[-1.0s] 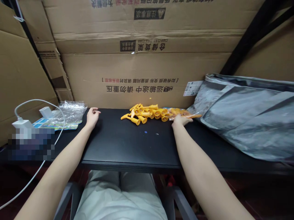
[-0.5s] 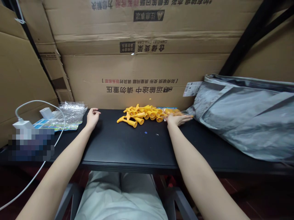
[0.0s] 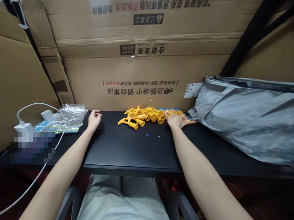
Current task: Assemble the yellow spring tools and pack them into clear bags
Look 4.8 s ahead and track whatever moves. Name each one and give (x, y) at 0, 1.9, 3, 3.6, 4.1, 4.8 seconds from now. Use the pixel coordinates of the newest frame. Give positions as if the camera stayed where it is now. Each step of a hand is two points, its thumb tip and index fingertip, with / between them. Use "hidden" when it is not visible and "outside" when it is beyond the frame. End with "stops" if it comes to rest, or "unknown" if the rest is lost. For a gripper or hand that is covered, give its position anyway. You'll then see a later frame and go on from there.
clear bag with blue header: hidden hidden (108, 109) (104, 118) stops
right hand: (173, 115)/(172, 115) (143, 112)/(138, 110) (130, 127)/(129, 124) (131, 125)/(130, 123) (133, 124)/(133, 124) (128, 128)/(129, 125)

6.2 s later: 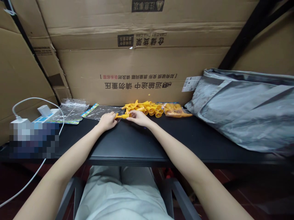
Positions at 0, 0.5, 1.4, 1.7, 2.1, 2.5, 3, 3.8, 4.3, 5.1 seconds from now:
clear bag with blue header: (104, 113) (107, 114) (111, 114) (112, 115) (114, 116) (110, 118) (110, 116) (108, 116) stops
yellow T-handled tool: (123, 116) (118, 119) (107, 115) (106, 117) (107, 119) (106, 121) (104, 120) stops
yellow T-handled tool: hidden hidden hidden hidden hidden hidden (132, 108) (128, 110) (130, 105) (122, 113)
left hand: (117, 119)/(115, 119) (95, 112)/(95, 109) (97, 116)/(99, 112) (96, 117)/(98, 113) (101, 113)/(103, 110) (107, 114)/(109, 110) (103, 113)/(104, 111) (101, 113)/(102, 111) stops
right hand: (126, 119)/(127, 115) (124, 123)/(124, 119) (113, 119)/(115, 116) (112, 121)/(114, 118) (112, 123)/(113, 119) (113, 122)/(112, 119) (135, 110)/(131, 110) (131, 112)/(132, 108) (135, 108)/(136, 105) (126, 115)/(127, 111)

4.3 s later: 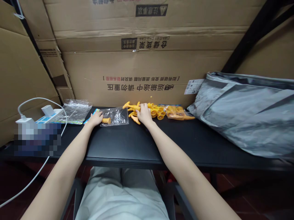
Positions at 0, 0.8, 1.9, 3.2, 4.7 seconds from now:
yellow T-handled tool: (132, 107) (124, 114) (113, 116) (107, 114) (107, 114)
yellow T-handled tool: hidden hidden (141, 116) (138, 118) (125, 121)
right hand: (137, 110)/(138, 107) (128, 116)/(129, 113) (118, 121)/(118, 116) (136, 116)/(135, 116) (131, 124)/(130, 123)

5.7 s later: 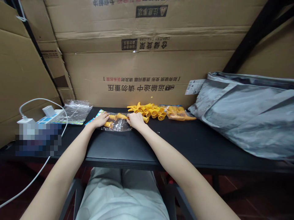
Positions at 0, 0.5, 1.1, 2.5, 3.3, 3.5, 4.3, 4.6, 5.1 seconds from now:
yellow T-handled tool: (111, 117) (111, 118) (111, 116) (105, 114) (109, 115) (111, 115) (113, 115) (113, 115) (110, 114)
yellow T-handled tool: (124, 117) (124, 117) (117, 118) (112, 115) (115, 117) (117, 116) (120, 117) (119, 117) (115, 117)
yellow T-handled tool: hidden (142, 118) (142, 118) hidden (128, 120) (125, 121) (124, 122) (123, 123) (117, 121)
left hand: (109, 116)/(110, 115) (109, 117)/(111, 118) (110, 116)/(108, 111) (104, 115)/(102, 116) (108, 116)/(106, 117) (110, 116)/(107, 116) (113, 116)/(111, 116) (110, 112)/(108, 113) (106, 116)/(104, 113)
right hand: (128, 118)/(128, 119) (127, 119)/(128, 119) (123, 121)/(119, 116) unknown

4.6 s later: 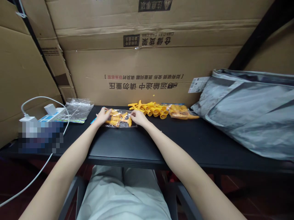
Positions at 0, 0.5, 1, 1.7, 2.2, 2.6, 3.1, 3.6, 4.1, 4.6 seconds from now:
clear bag with blue header: (116, 118) (114, 117) (111, 114) (111, 115) (112, 115) (113, 115) (118, 115) stops
yellow T-handled tool: (114, 113) (111, 112) (107, 111) (107, 111) (108, 111) (110, 111) (113, 111) stops
yellow T-handled tool: (120, 116) (116, 115) (111, 114) (112, 115) (112, 115) (114, 115) hidden hidden hidden hidden
yellow T-handled tool: (125, 121) (119, 119) (114, 117) (114, 117) (114, 117) (116, 117) (119, 118) hidden hidden hidden
yellow T-handled tool: hidden hidden (138, 112) (134, 111) (134, 115) (136, 117) (130, 114) (124, 117) (127, 119) (123, 118)
left hand: (111, 110)/(109, 111) (107, 114)/(106, 111) (101, 113)/(100, 110) (102, 113)/(101, 110) (102, 113)/(102, 110) (103, 110)/(102, 109) (106, 108)/(106, 109) (111, 107)/(110, 109) (115, 112)/(111, 110) (111, 108)/(111, 110)
right hand: (131, 116)/(128, 116) (128, 118)/(124, 118) (137, 115)/(134, 110) (133, 114)/(130, 109) (131, 117)/(128, 110) (141, 118)/(139, 119) (132, 116)/(131, 116) (126, 118)/(125, 116) (129, 116)/(133, 116) unknown

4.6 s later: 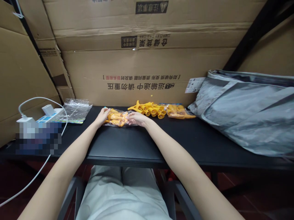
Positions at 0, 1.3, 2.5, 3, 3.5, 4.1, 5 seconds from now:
clear bag with blue header: (117, 117) (113, 121) (119, 128) stops
yellow T-handled tool: (114, 122) (115, 124) (126, 131) stops
yellow T-handled tool: (113, 113) (109, 121) (110, 127) stops
left hand: (110, 109)/(109, 110) (108, 115)/(109, 110) (110, 115)/(107, 115) (110, 115)/(108, 113) (110, 116)/(109, 116) (107, 118)/(108, 118) (111, 117)/(108, 119)

